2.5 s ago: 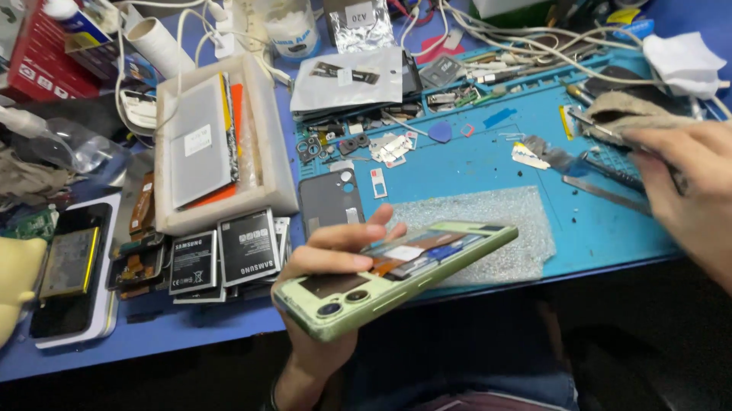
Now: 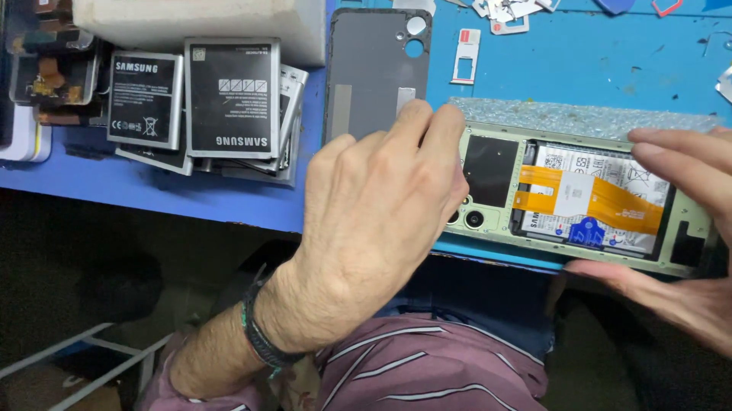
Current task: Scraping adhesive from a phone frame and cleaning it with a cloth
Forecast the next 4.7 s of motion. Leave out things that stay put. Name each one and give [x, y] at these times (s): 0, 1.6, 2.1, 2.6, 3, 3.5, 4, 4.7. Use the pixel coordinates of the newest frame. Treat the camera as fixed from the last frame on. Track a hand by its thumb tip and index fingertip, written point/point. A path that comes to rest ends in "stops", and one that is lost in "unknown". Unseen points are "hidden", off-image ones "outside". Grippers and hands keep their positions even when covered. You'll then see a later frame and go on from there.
light green phone with exposed battery: [578, 199] [545, 166] stops
stained gray cloth: outside outside outside outside outside [209, 379] [212, 332] [245, 316]
left hand: [425, 162]/[432, 156] [427, 303]/[432, 310] outside outside outside/[366, 366] outside/[208, 384] [139, 358]/[172, 333] [222, 354]/[155, 316]

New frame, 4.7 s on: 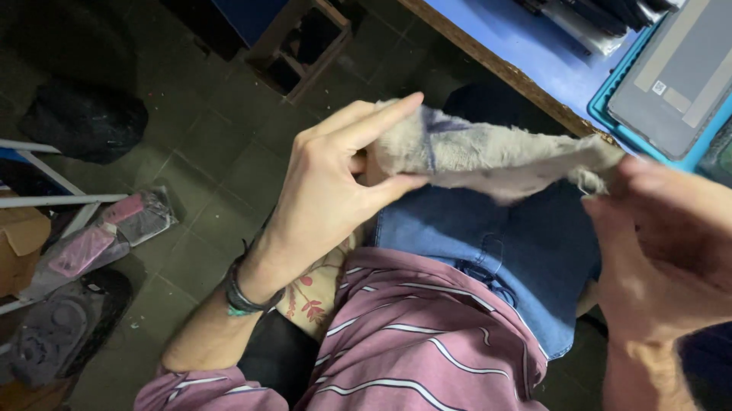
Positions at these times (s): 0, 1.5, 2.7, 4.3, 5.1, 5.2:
stained gray cloth: [486, 154] [536, 171] [487, 196] outside [188, 5] [207, 3]
left hand: [426, 183]/[423, 98] [401, 149]/[462, 144] [454, 284]/[459, 137] outside outside outside
right hand: [597, 195]/[632, 191] [659, 169]/[601, 135] [548, 190]/[509, 181] outside outside outside

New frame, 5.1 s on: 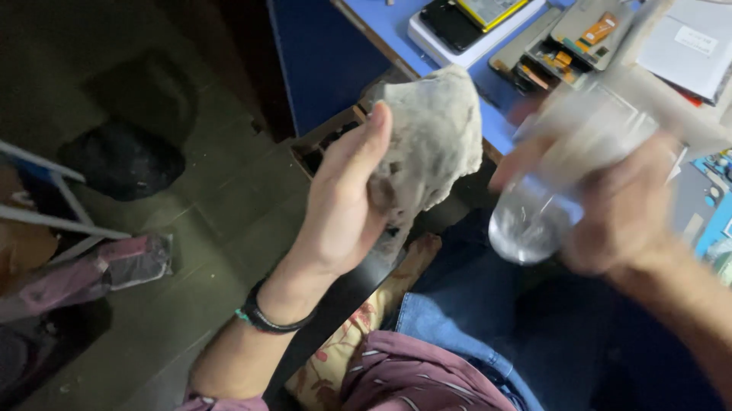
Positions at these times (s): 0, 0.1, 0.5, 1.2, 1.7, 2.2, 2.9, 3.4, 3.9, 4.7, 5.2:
light green phone with exposed battery: [703, 309] [703, 309] [703, 309] [703, 309] [703, 309] [703, 309] [604, 347] [598, 347] [598, 346] [609, 354] [617, 356]
stained gray cloth: [423, 143] [432, 144] [434, 146] [602, 260] outside outside outside outside outside outside outside
clear plastic bottle: [566, 171] [589, 120] hidden hidden hidden hidden hidden hidden hidden hidden hidden
left hand: [384, 114]/[433, 106] [387, 109]/[428, 108] [404, 108]/[421, 132] [666, 182]/[615, 228] outside outside outside outside outside outside outside
right hand: [615, 148]/[526, 163] [682, 54]/[632, 80] unknown

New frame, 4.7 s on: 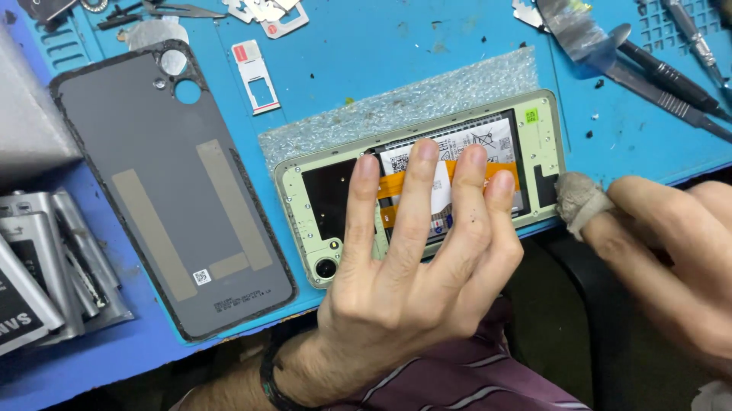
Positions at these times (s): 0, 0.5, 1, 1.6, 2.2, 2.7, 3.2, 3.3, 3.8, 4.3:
stained gray cloth: [581, 201] [578, 155] [568, 121] [585, 184] [577, 134] [587, 165] [580, 155] [580, 148] [582, 175] [583, 170]
right hand: [598, 220]/[568, 154] [592, 189]/[579, 141] [578, 158]/[573, 118] [615, 210]/[569, 149] [624, 183]/[575, 144] [628, 194]/[575, 150] [607, 180]/[569, 138] [610, 193]/[578, 157] [595, 206]/[577, 165] [616, 199]/[572, 143]

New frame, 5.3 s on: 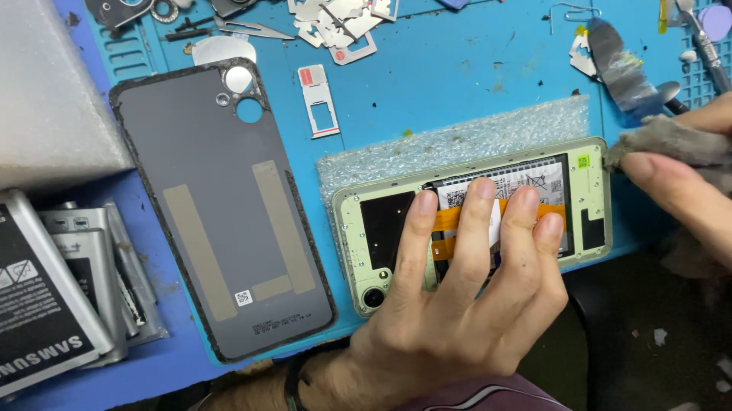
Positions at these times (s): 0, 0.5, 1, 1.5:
stained gray cloth: [675, 146] [667, 156] [546, 135] [585, 127]
left hand: [552, 225]/[540, 227] [549, 226]/[542, 224] [559, 230]/[531, 238] [555, 231]/[525, 241]
right hand: [634, 157]/[631, 136] [615, 167]/[653, 163] [577, 126]/[550, 131] [590, 134]/[556, 130]

